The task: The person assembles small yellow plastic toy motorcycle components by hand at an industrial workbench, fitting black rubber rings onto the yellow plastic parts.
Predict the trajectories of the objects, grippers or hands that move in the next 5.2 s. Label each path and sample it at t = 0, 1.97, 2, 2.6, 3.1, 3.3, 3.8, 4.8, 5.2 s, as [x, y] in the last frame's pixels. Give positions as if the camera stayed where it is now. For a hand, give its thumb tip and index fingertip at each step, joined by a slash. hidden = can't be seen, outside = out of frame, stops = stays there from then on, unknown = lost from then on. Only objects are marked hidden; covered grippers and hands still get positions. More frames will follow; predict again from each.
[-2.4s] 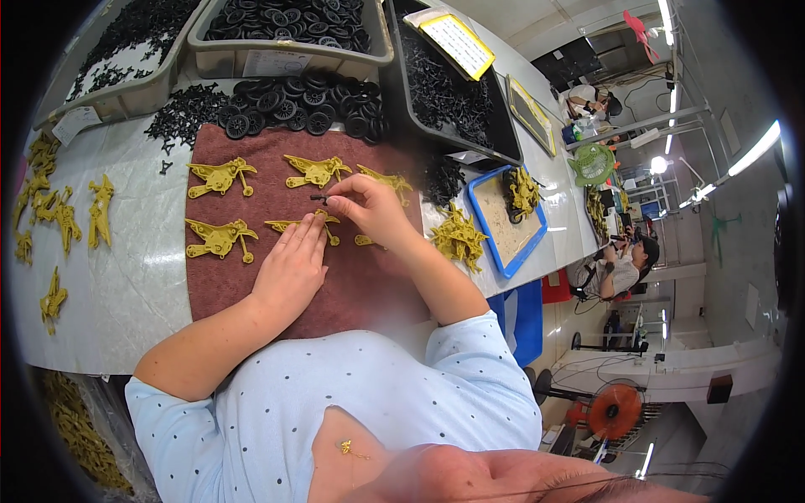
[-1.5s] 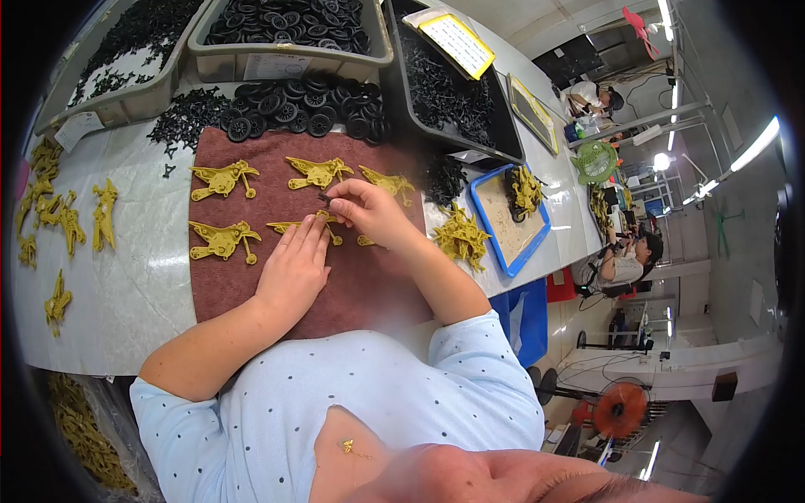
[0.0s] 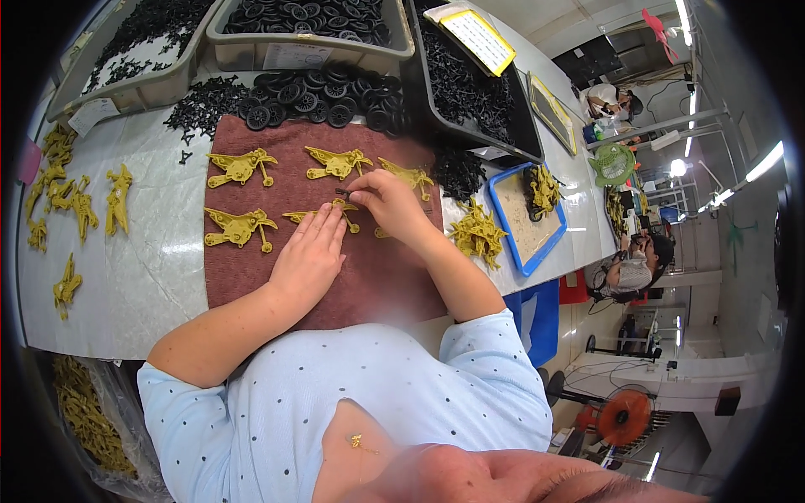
left hand: [338, 255]/[341, 221] [325, 250]/[330, 222] [325, 250]/[330, 222] [325, 246]/[330, 219] stops
right hand: [354, 196]/[352, 188] [344, 199]/[347, 193] [344, 198]/[347, 192] [348, 182]/[352, 180] [343, 195]/[347, 192] [342, 197]/[348, 193] [338, 199]/[349, 194] [347, 199]/[349, 193] [346, 197]/[346, 193]

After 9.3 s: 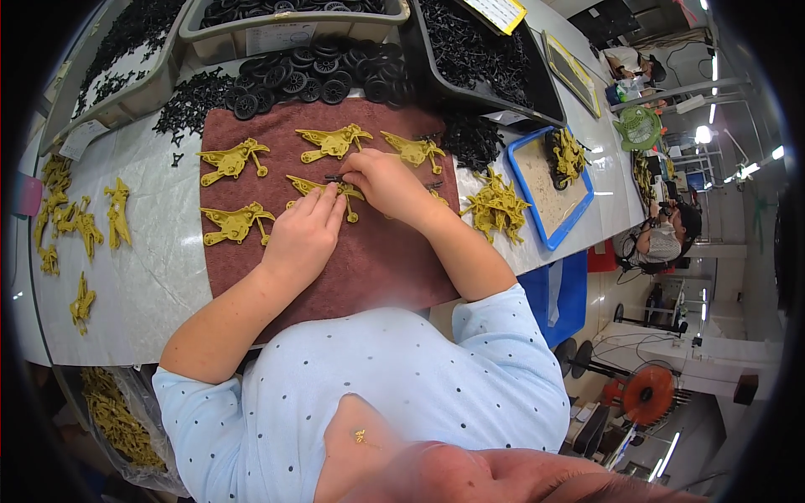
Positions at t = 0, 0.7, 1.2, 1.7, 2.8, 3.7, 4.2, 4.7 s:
right hand: [349, 177]/[348, 173] [350, 175]/[350, 171] [350, 177]/[350, 172] [348, 178]/[350, 173] [342, 183]/[345, 173] [343, 181]/[346, 174] [348, 181]/[347, 175] [394, 148]/[392, 140]

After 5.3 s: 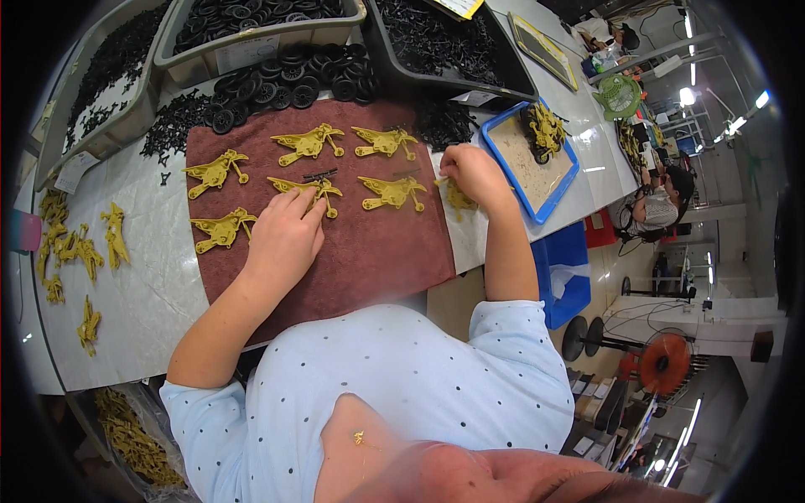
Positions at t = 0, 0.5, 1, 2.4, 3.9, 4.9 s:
tangled bunch of small yellow plastic parts: [460, 191] [418, 176] [481, 183] [489, 185] stops
small black plastic handlebar piece: hidden hidden hidden hidden [413, 122] [226, 207]
left hand: [315, 224]/[321, 201] [260, 225]/[260, 208] [248, 225]/[248, 208] [241, 217]/[239, 203] [209, 202]/[208, 191] [265, 251]/[252, 229]
right hand: [451, 175]/[453, 169] [429, 137]/[433, 136] [472, 134]/[476, 130] [436, 138]/[444, 123] [412, 131]/[413, 128] [251, 198]/[252, 189]

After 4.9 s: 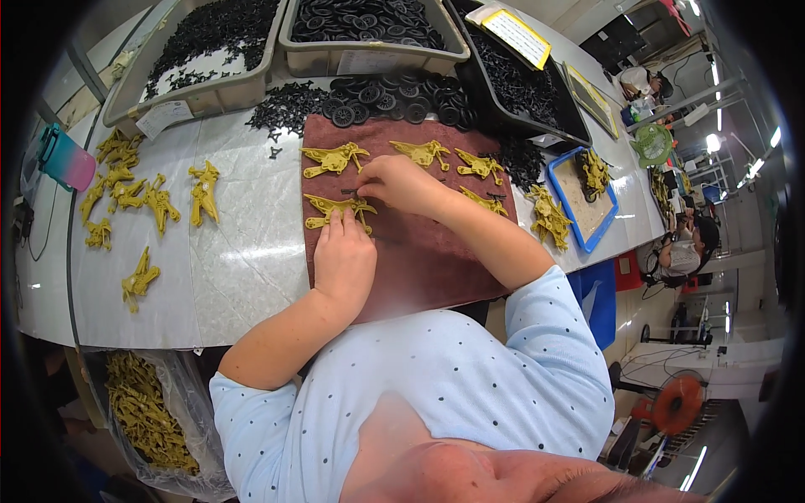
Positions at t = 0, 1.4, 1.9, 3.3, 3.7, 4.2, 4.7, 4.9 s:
small black plastic handlebar piece: hidden hidden [426, 121] [432, 138] [428, 139] [422, 140] [426, 141] [426, 147]
left hand: [365, 243]/[355, 221] [353, 195]/[349, 176] [390, 194]/[386, 180] [442, 198]/[427, 193] [432, 191]/[423, 187] [429, 191]/[414, 182] [426, 185]/[412, 182] [429, 179]/[416, 177]
right hand: [362, 192]/[362, 184] [388, 250]/[391, 231] [432, 124]/[424, 115] [433, 145]/[435, 138] [435, 138]/[433, 132] [428, 142]/[422, 136] [425, 144]/[420, 139] [425, 150]/[421, 145]

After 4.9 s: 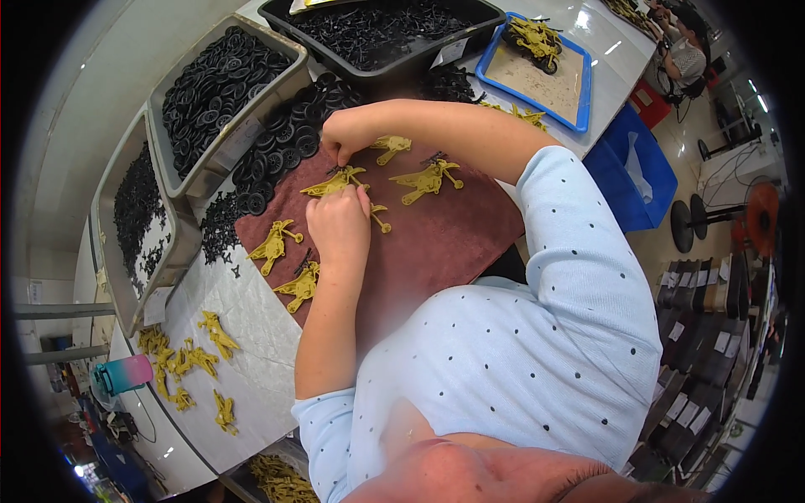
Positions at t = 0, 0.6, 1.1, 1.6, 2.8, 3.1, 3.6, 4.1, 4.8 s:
left hand: [361, 192]/[350, 199] [365, 191]/[352, 188] [358, 187]/[343, 174] [255, 264]/[243, 247] [304, 267]/[282, 249] stops
right hand: [344, 164]/[340, 161] [349, 171]/[341, 165] [407, 104]/[400, 101] [429, 104]/[428, 103] [256, 206]/[264, 212] [261, 200]/[267, 194] [278, 213]/[267, 212] [285, 205]/[280, 200] [274, 212]/[267, 206]

